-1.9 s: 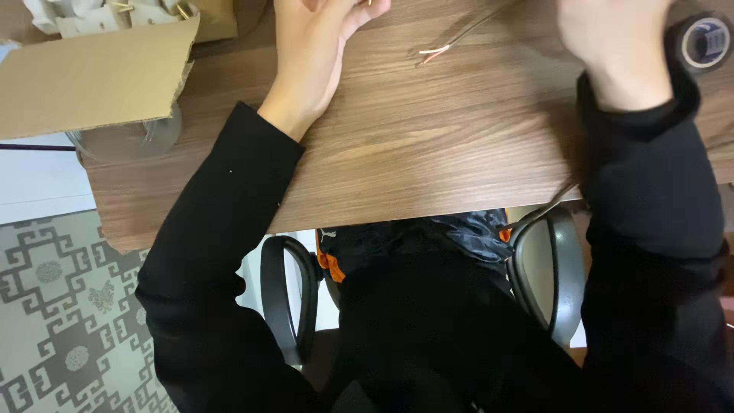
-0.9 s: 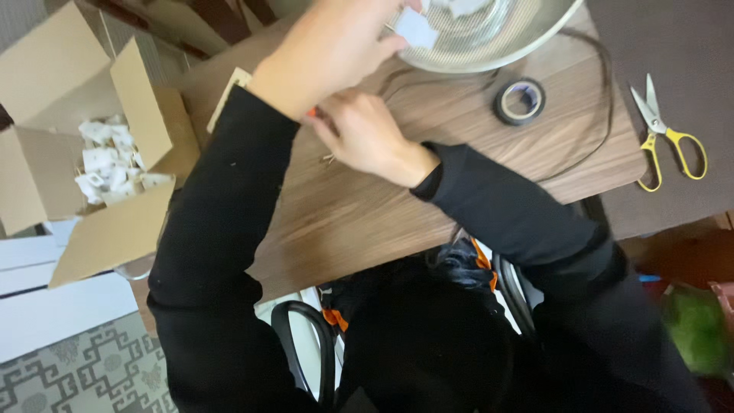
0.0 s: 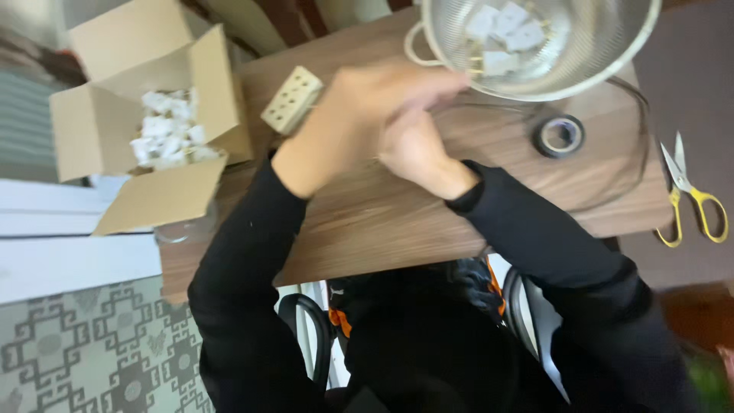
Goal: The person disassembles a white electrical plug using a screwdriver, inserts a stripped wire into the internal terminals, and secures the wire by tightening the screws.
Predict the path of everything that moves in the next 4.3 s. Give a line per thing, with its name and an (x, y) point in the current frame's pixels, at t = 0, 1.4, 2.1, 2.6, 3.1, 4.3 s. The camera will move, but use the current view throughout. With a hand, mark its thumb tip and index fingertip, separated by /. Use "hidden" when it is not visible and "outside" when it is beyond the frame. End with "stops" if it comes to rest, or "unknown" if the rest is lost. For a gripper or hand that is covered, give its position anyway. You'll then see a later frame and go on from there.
orange screwdriver: hidden (345, 116) (342, 118) (343, 118) (349, 119) (363, 99)
white electrical plug: hidden hidden (202, 141) (196, 138) (123, 105) (248, 131)
left hand: (420, 99)/(460, 86) (152, 137)/(159, 113) (194, 151)/(207, 128) (206, 151)/(195, 134) (139, 104)/(128, 92) (260, 149)/(226, 107)
right hand: (372, 121)/(372, 127) (354, 125)/(347, 110) (350, 127)/(345, 112) (352, 126)/(346, 113) (355, 125)/(348, 114) (368, 107)/(367, 99)

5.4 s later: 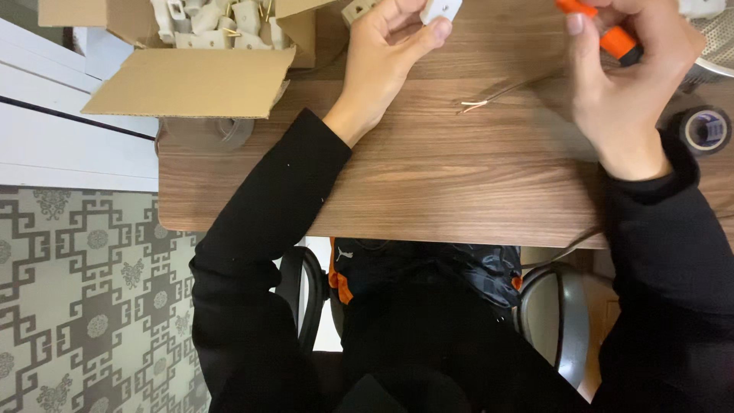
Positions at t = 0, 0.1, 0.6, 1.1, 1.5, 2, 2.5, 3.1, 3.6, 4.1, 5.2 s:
orange screwdriver: (596, 23) (596, 21) (547, 35) (519, 46) (519, 46) (517, 48) (516, 52) (514, 46) (508, 42) (521, 38) (524, 39)
white electrical plug: (440, 10) (437, 10) (429, 8) (443, 15) (444, 17) (444, 19) (447, 22) (447, 27) stops
left hand: (449, 27)/(445, 1) (444, 23)/outside (419, 5)/outside (428, 16)/(443, 5) (429, 17)/(447, 10) (430, 18)/(446, 11) (435, 25)/(445, 12) (440, 30)/(447, 20) stops
right hand: (580, 11)/(592, 25) (576, 9)/(589, 31) (540, 34)/(542, 27) (522, 48)/(524, 41) (526, 43)/(525, 42) (522, 46)/(522, 44) (514, 53)/(521, 44) (505, 53)/(511, 46) (533, 42)/(532, 43) (540, 34)/(555, 37) (539, 46)/(557, 32)

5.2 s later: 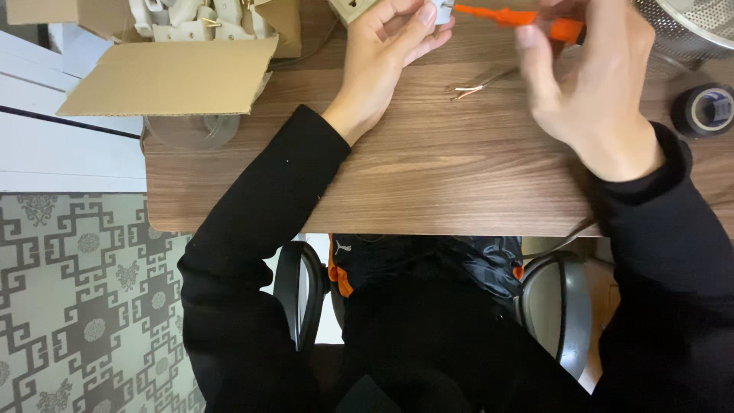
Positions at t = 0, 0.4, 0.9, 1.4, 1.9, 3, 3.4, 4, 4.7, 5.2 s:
orange screwdriver: (518, 18) (514, 25) (513, 25) (518, 18) (521, 21) (526, 37) (516, 42) (517, 39) (516, 21) (510, 11)
white electrical plug: (442, 11) (441, 13) (443, 13) (443, 14) (444, 14) (455, 15) (457, 35) (450, 46) (435, 26) (432, 16)
left hand: (428, 14)/(437, 0) (429, 14)/(439, 3) (431, 15)/(440, 1) (431, 15)/(439, 2) (431, 16)/(440, 3) (448, 31)/(450, 16) (451, 51)/(448, 38) (438, 39)/(446, 48) (425, 11)/(428, 30) (419, 3)/(424, 10)
right hand: (535, 25)/(554, 10) (537, 19)/(546, 19) (540, 18)/(548, 14) (535, 23)/(547, 21) (547, 28)/(566, 13) (552, 30)/(551, 26) (536, 40)/(535, 40) (540, 34)/(542, 36) (537, 18)/(556, 30) (530, 29)/(535, 15)

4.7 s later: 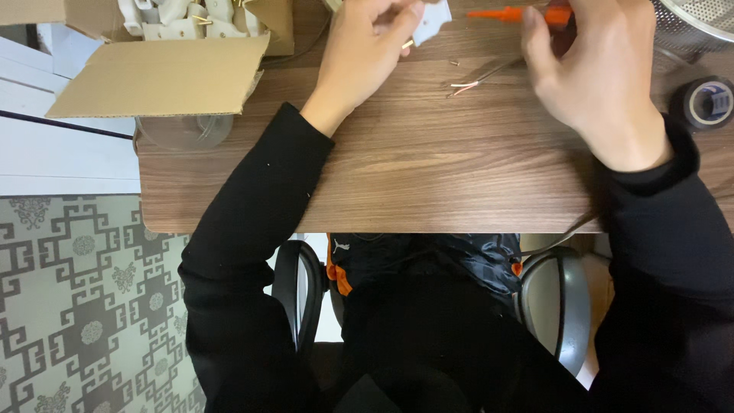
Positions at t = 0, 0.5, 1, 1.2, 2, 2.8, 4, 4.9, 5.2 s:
orange screwdriver: (513, 15) (506, 5) (505, 3) (504, 4) hidden hidden hidden (551, 14) (551, 14)
white electrical plug: (430, 21) (427, 11) (439, 20) (439, 18) (459, 44) (454, 48) (436, 51) (428, 45) (422, 40)
white plug cover half: hidden hidden hidden hidden hidden (461, 35) (502, 32) (498, 27) (498, 27)
left hand: (420, 6)/(423, 25) outside/(419, 5) (438, 45)/outside (439, 41)/outside (463, 70)/(460, 22) (454, 66)/(460, 28) (432, 34)/(464, 5) (439, 27)/(450, 20) (442, 58)/(446, 48)
right hand: (534, 12)/(553, 23) (527, 23)/(532, 8) (529, 13)/(539, 8) (526, 12)/(544, 7) (457, 63)/(464, 28) (465, 50)/(463, 32) (515, 39)/(504, 23) (465, 80)/(477, 72) (464, 90)/(470, 84)

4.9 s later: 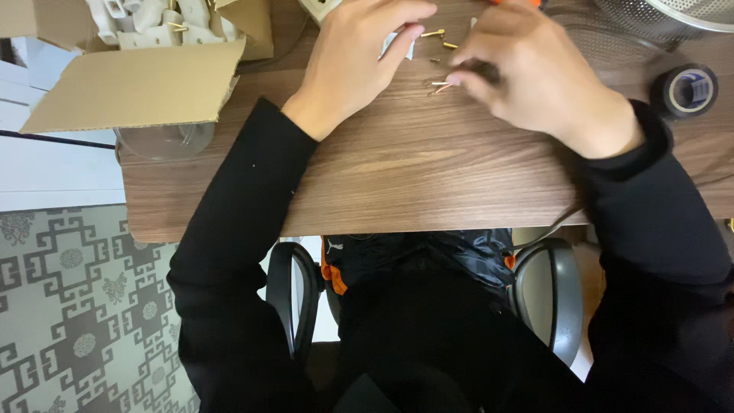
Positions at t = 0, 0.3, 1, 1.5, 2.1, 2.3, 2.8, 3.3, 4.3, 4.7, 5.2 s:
left hand: (416, 25)/(427, 17) (420, 56)/(424, 46) (430, 66)/(425, 72) (432, 66)/(424, 74) (433, 68)/(433, 70) (431, 68)/(432, 71) (430, 65)/(425, 71) (421, 61)/(419, 74) (432, 71)/(434, 76) (434, 73)/(433, 70) (429, 77)/(428, 76)

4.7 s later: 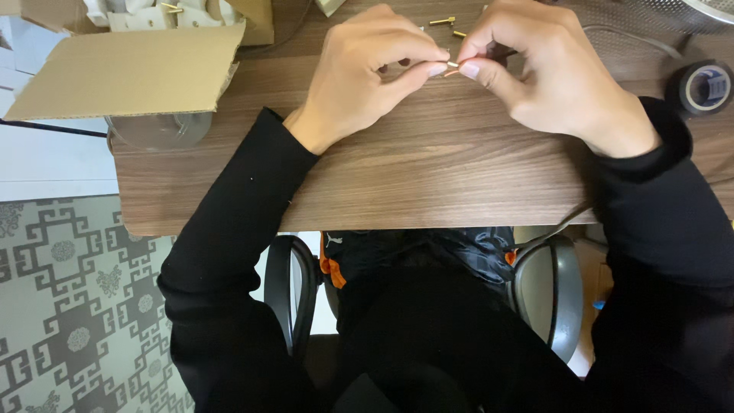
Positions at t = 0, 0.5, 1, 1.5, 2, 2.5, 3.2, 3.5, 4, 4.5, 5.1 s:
cable with stripped wire ends: (453, 68) (452, 69) (453, 67) (454, 65) (458, 62) (455, 68) (463, 56) (460, 59) (464, 55) (462, 54) (452, 70)
left hand: (446, 64)/(445, 62) (441, 68)/(440, 68) (440, 62)/(439, 68) (441, 55)/(441, 62) (445, 64)/(443, 47) (447, 60)/(452, 52) (436, 54)/(435, 31) (447, 72)/(456, 19) (448, 57)/(455, 29) (448, 72)/(446, 9) (440, 64)/(452, 15)
right hand: (461, 62)/(467, 63) (458, 62)/(467, 66) (460, 60)/(467, 62) (467, 56)/(469, 60) (468, 55)/(472, 57) (464, 59)/(470, 63) (470, 51)/(475, 53) (468, 55)/(475, 54) (470, 49)/(475, 53) (471, 51)/(472, 56) (459, 65)/(466, 66)

